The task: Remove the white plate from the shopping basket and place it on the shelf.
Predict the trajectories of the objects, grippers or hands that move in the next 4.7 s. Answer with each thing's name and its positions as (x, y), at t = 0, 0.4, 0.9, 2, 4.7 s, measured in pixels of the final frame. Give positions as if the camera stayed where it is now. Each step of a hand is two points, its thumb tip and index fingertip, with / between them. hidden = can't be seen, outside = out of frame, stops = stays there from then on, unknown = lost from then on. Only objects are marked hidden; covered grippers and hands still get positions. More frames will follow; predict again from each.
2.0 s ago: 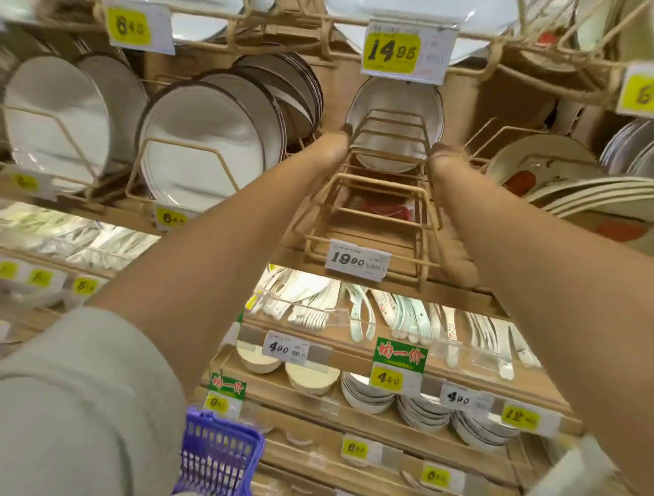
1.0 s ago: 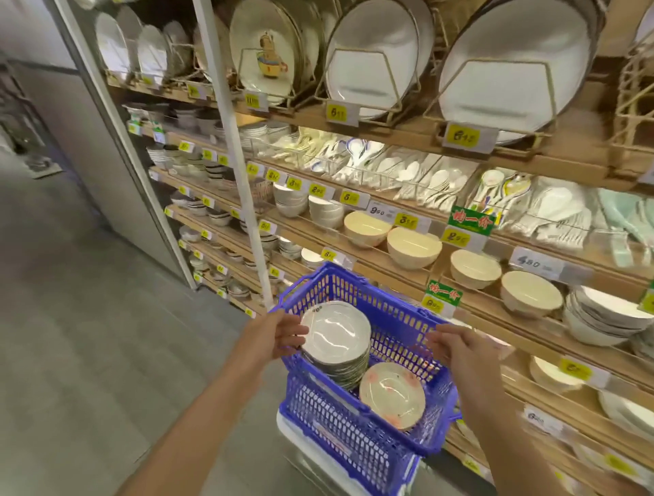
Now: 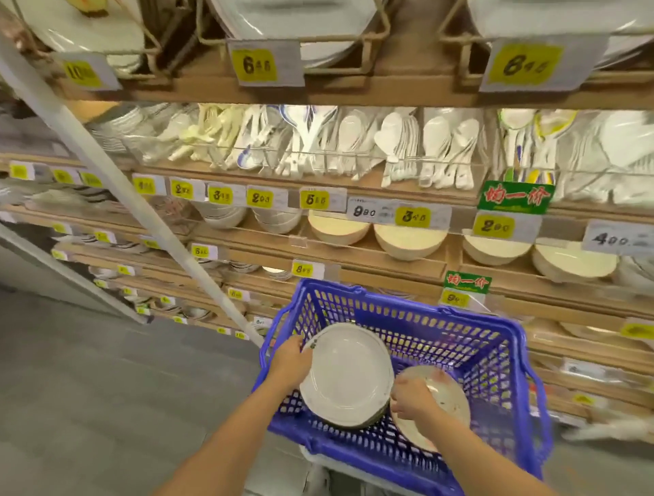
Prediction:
white plate with dark rim: (346, 372) (353, 383) (361, 384) (561, 487) outside
left hand: (309, 349)/(308, 354) (317, 349)/(312, 345) (321, 345)/(313, 331) (574, 437)/(556, 436) unknown
right hand: (395, 392)/(392, 389) (387, 388)/(384, 393) (375, 389)/(387, 389) outside unknown

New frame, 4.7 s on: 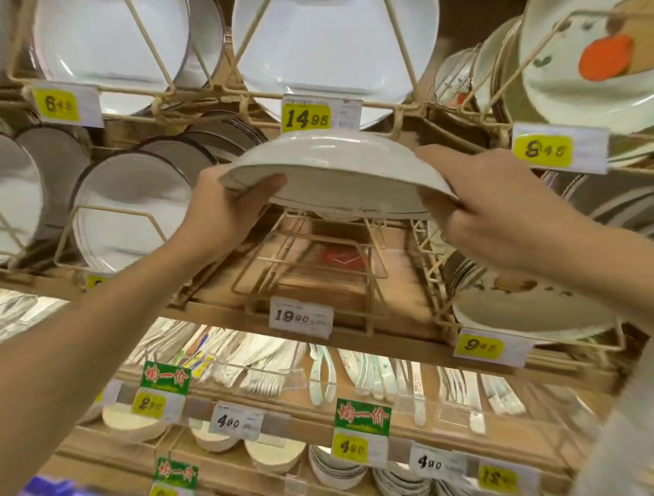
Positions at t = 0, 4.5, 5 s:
left hand: (275, 176)/(280, 164) (306, 148)/(308, 157) unknown
right hand: (455, 190)/(424, 164) (390, 158)/(392, 169) unknown

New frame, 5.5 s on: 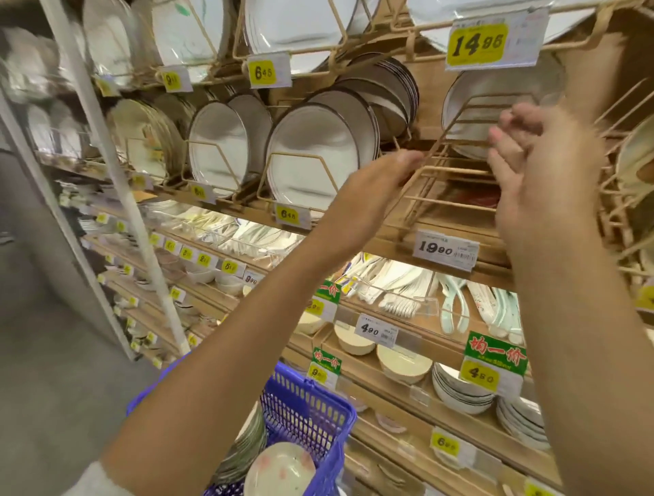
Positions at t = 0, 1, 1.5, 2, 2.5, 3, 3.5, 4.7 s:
white plate with dark rim: (245, 421) (245, 421) (245, 421) (232, 441) (241, 449) (254, 438) (302, 486) (472, 386)
left hand: (403, 152)/(434, 157) (99, 453)/(108, 455) (167, 381)/(171, 390) (201, 388)/(200, 391) (207, 388)/(204, 383) (228, 362)/(232, 368) (262, 396)/(263, 408) (405, 290)/(414, 307)
right hand: (521, 120)/(515, 106) (223, 432)/(215, 439) (243, 418)/(238, 423) (248, 422)/(241, 419) (244, 418)/(251, 423) (250, 408)/(249, 406) (295, 476)/(303, 480) (529, 348)/(499, 346)

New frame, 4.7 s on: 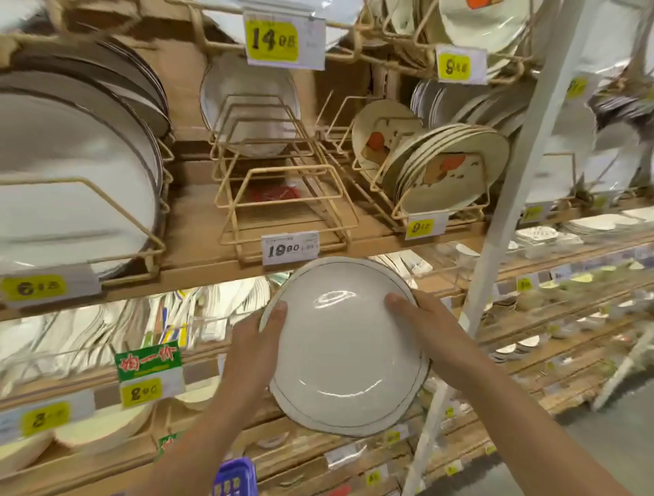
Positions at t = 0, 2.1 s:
white plate with dark rim: (344, 346) (285, 123)
left hand: (279, 300)/(297, 311) (221, 136)/(215, 121)
right hand: (391, 292)/(374, 302) (348, 115)/(338, 98)

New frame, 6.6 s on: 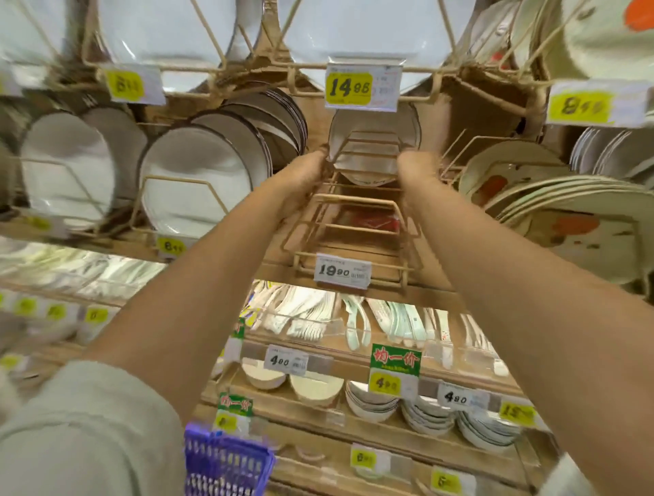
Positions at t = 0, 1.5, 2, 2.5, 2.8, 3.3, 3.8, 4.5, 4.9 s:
left hand: (330, 147)/(344, 173) outside outside (62, 495)/outside (67, 489)/(63, 488) (81, 447)/(91, 457) outside outside outside
right hand: (402, 153)/(395, 149) outside outside outside outside outside outside outside outside

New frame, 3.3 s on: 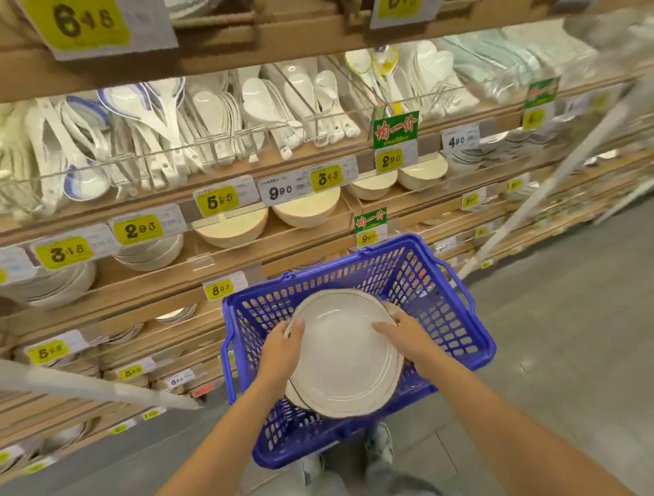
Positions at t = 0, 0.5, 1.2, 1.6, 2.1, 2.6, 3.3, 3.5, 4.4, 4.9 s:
white plate with dark rim: (342, 352) (479, 364) outside outside (622, 145) outside outside outside outside outside
left hand: (300, 317)/(300, 320) (429, 304)/(428, 314) outside (621, 252)/(606, 257) (564, 118)/(571, 124) outside outside outside outside outside
right hand: (372, 322)/(375, 316) (509, 338)/(509, 345) outside outside (652, 99)/(640, 114) outside outside outside outside outside

